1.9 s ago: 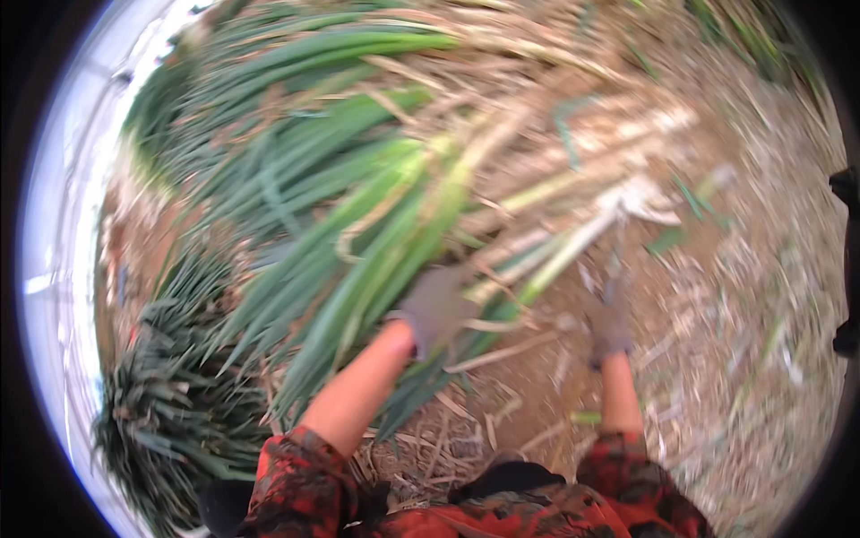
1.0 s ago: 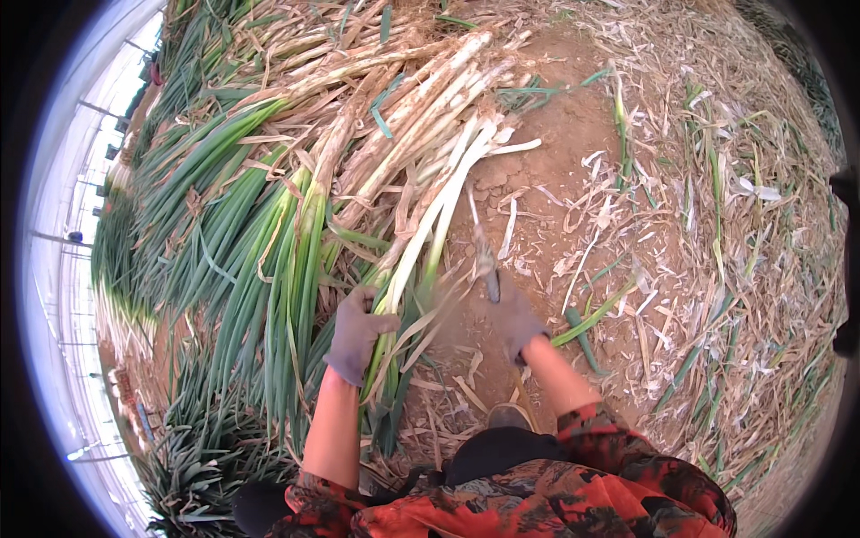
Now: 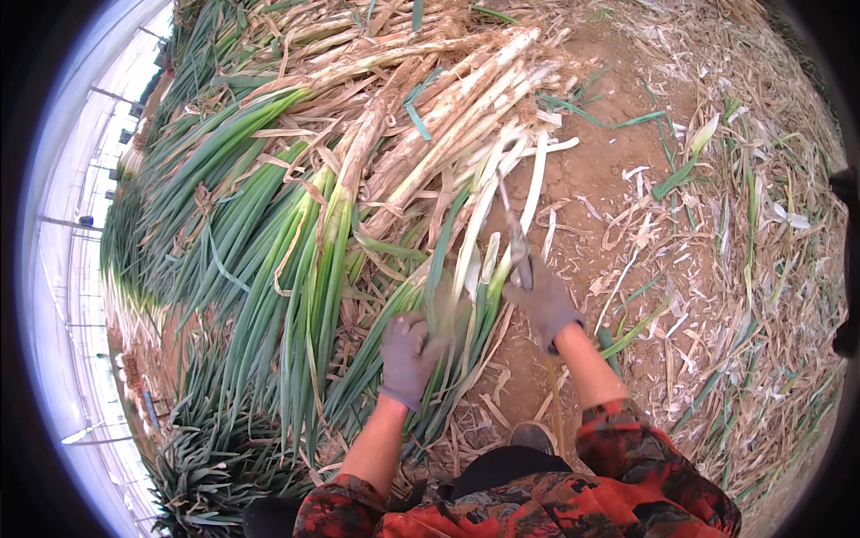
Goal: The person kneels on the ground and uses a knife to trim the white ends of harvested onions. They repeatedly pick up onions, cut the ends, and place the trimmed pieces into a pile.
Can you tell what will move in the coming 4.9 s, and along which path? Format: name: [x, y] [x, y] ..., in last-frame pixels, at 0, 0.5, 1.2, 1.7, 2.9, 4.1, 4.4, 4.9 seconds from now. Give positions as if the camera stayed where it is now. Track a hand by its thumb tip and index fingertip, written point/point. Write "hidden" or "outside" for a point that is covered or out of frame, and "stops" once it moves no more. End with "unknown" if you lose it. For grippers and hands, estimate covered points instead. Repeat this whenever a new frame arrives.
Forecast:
knife-like metal tool with thin tip: [519, 249] [518, 310] [520, 219] [560, 227] [517, 209] [497, 327] [528, 214] [552, 227]
long green onion: [414, 280] [426, 294] [436, 311] [475, 317] [477, 312] hidden hidden hidden
long green onion: hidden hidden hidden hidden [431, 257] [423, 300] [454, 323] [465, 292]
left hand: [437, 333]/[421, 323] [429, 307]/[414, 287] [445, 329]/[436, 300] [470, 329]/[462, 302] [412, 303]/[412, 269] [427, 344]/[406, 319] [448, 364]/[432, 349] [399, 221]/[377, 195]
right hand: [509, 287]/[524, 263] [501, 354]/[520, 334] [512, 264]/[531, 247] [539, 261]/[558, 236] [506, 253]/[530, 230] [490, 368]/[510, 341] [517, 257]/[542, 219] [529, 266]/[557, 242]

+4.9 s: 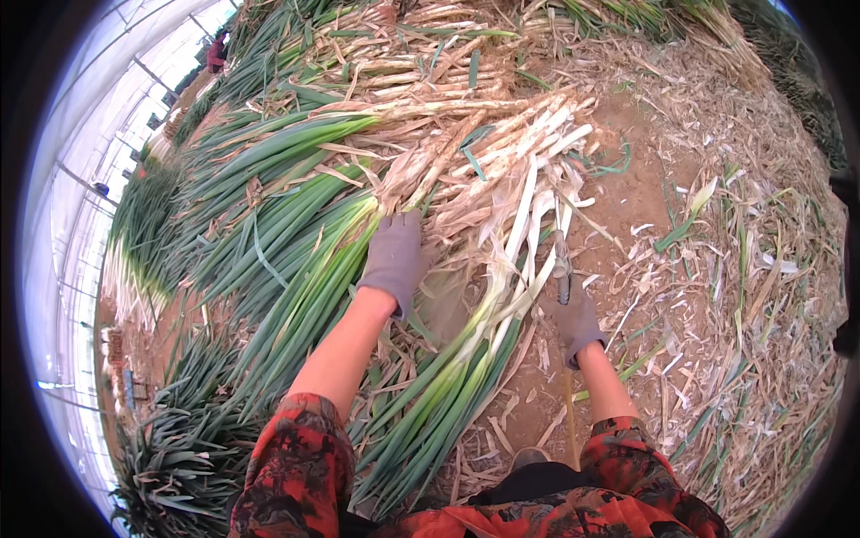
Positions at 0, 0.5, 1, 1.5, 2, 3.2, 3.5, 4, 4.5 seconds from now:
knife-like metal tool with thin tip: [562, 269] [550, 268] [519, 325] [496, 411] [565, 247] [578, 258] [536, 330] [503, 386] [494, 409]
long green onion: [396, 222] [433, 272] [431, 317] [452, 314] [455, 332] [502, 345] [489, 348] stops
long green onion: hidden hidden hidden hidden hidden [461, 288] [438, 305] [444, 313] [447, 324]
left hand: [434, 246]/[419, 220] [449, 301]/[445, 277] [443, 326]/[411, 284] [447, 318]/[433, 304] [453, 352]/[445, 341] [508, 366]/[482, 347] [435, 323]/[426, 305] [436, 324]/[430, 310] [444, 341]/[434, 325]
right hand: [540, 300]/[564, 283] [533, 306]/[554, 295] [504, 361]/[525, 339] [494, 435]/[510, 402] [539, 288]/[561, 273] [556, 295]/[577, 280] [525, 361]/[542, 347] [494, 417]/[513, 391] [489, 439]/[507, 407]

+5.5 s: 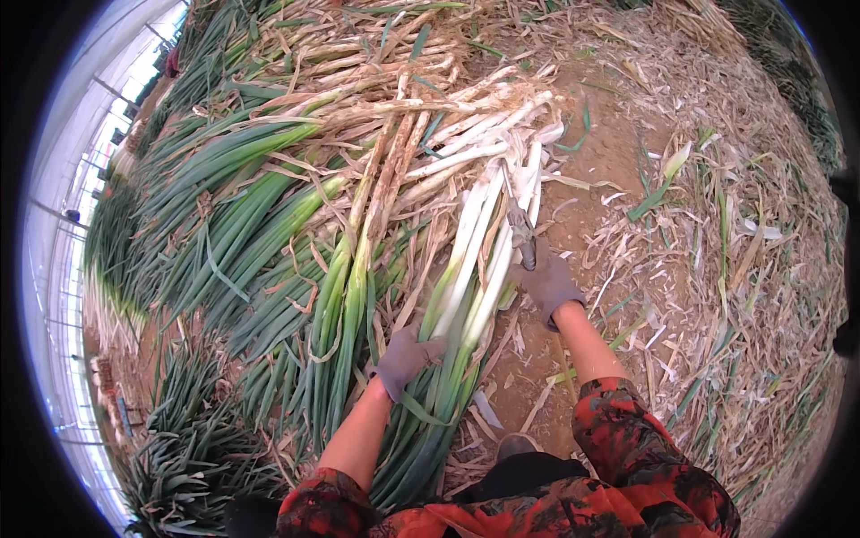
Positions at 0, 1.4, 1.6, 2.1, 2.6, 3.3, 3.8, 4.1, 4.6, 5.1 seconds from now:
knife-like metal tool with thin tip: [520, 231] [523, 225] [520, 280] [505, 320] [462, 388] [490, 359] [478, 383] [511, 304] [537, 315] [544, 291]
long green onion: [441, 330] [456, 364] [467, 379] [450, 347] [450, 347] [450, 347] [450, 347] hidden hidden hidden
long green onion: [360, 262] [360, 262] [360, 262] [399, 298] [397, 324] [417, 328] [414, 337] [458, 348] [469, 338] [462, 344]
left hand: [445, 346]/[440, 324] [478, 389]/[447, 340] [480, 405]/[457, 358] [406, 306]/[389, 292] [402, 337]/[387, 320] [419, 338]/[413, 327] [394, 332]/[396, 332] [450, 361]/[439, 354] [441, 360]/[439, 361] [437, 361]/[430, 351]
right hand: [516, 270]/[536, 250] [518, 261]/[535, 250] [515, 311]/[529, 290] [491, 356]/[517, 337] [462, 424]/[480, 393] [482, 396]/[504, 375] [474, 420]/[498, 398] [503, 350]/[527, 329] [523, 351]/[544, 332] [528, 325]/[548, 307]

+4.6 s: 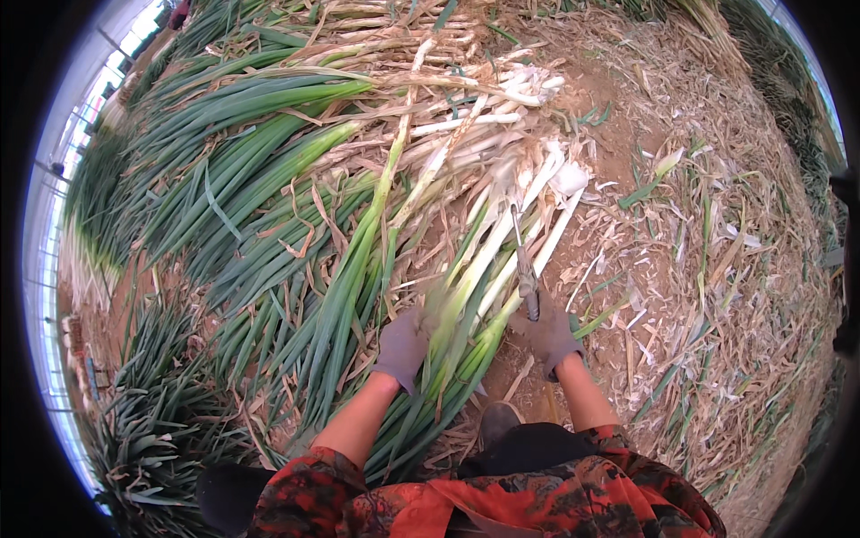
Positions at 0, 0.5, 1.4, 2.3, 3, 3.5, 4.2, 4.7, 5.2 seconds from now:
knife-like metal tool with thin tip: [527, 282] [535, 260] [526, 269] [469, 332] [541, 215] [516, 303] [494, 300] [523, 251] [545, 267]
long green onion: [374, 213] [374, 213] [370, 265] [379, 278] [423, 236] hidden hidden hidden hidden
long green onion: [395, 229] [395, 229] [401, 298] [404, 293] [457, 292] hidden hidden hidden hidden
long green onion: [363, 86] [363, 86] [363, 86] [363, 86] [423, 132] [453, 243] [434, 275] [449, 293] [457, 311]
left hand: [429, 319]/[427, 321] [426, 320]/[419, 309] [412, 309]/[394, 294] [404, 275]/[398, 273] [443, 322]/[453, 286] [441, 263]/[429, 241] [412, 278]/[400, 270] [434, 320]/[420, 300] [410, 280]/[398, 267]
right hand: [512, 316]/[532, 301] [518, 291]/[538, 277] [512, 295]/[529, 289] [464, 369]/[484, 350] [522, 244]/[533, 242] [497, 332]/[519, 324] [482, 341]/[504, 324] [509, 281]/[522, 281] [524, 295]/[541, 286]

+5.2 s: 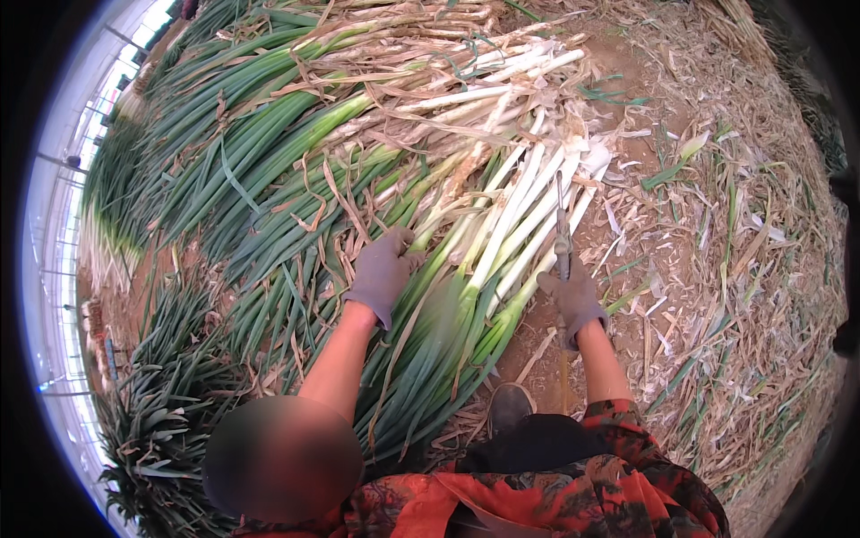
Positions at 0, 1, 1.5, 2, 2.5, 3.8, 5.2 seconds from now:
knife-like metal tool with thin tip: [563, 246] [522, 277] [489, 337] [560, 189] [520, 266] [540, 196] [499, 291]
long green onion: [414, 256] [432, 257] [420, 254] [426, 251] [427, 238] hidden hidden
long green onion: hidden [343, 106] [343, 106] [343, 106] [349, 116] [439, 282] [422, 257]
left hand: [422, 256]/[411, 242] [437, 279]/[416, 265] [415, 262]/[408, 261] [464, 276]/[454, 257] [354, 166]/[348, 134] [428, 303]/[424, 274] [418, 271]/[404, 256]
right hand: [540, 274]/[558, 266] [505, 318]/[524, 301] [482, 371]/[504, 350] [542, 214]/[556, 214] [502, 295]/[527, 291] [518, 228]/[546, 218] [475, 342]/[502, 327]

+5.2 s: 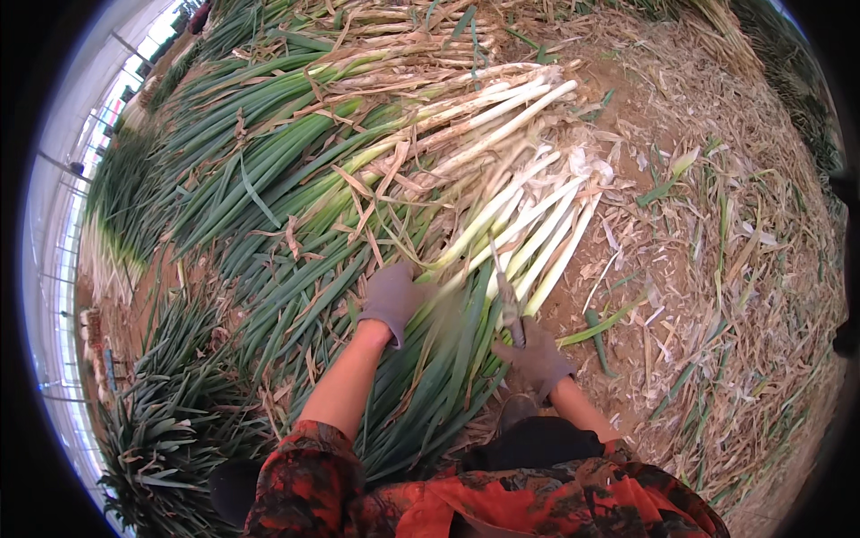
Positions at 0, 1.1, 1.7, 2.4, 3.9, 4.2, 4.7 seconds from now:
knife-like metal tool with thin tip: [509, 307] [541, 263] [485, 342] [560, 225] [570, 226] [540, 282] [502, 316]
long green onion: hidden [378, 209] [431, 257] [462, 303] [451, 303] stops
long green onion: hidden hidden hidden [369, 174] [355, 181] [436, 244] [436, 256]
left hand: [433, 288]/[420, 274] [382, 231]/[371, 218] [433, 270]/[418, 250] [434, 346]/[440, 311] [352, 202]/[345, 183] [424, 261]/[414, 235] [442, 281]/[421, 266]
right hand: [488, 354]/[512, 341] [527, 296]/[547, 290] [479, 373]/[503, 355] [540, 252]/[561, 251] [551, 248]/[566, 251] [525, 310]/[547, 297] [488, 352]/[515, 336]

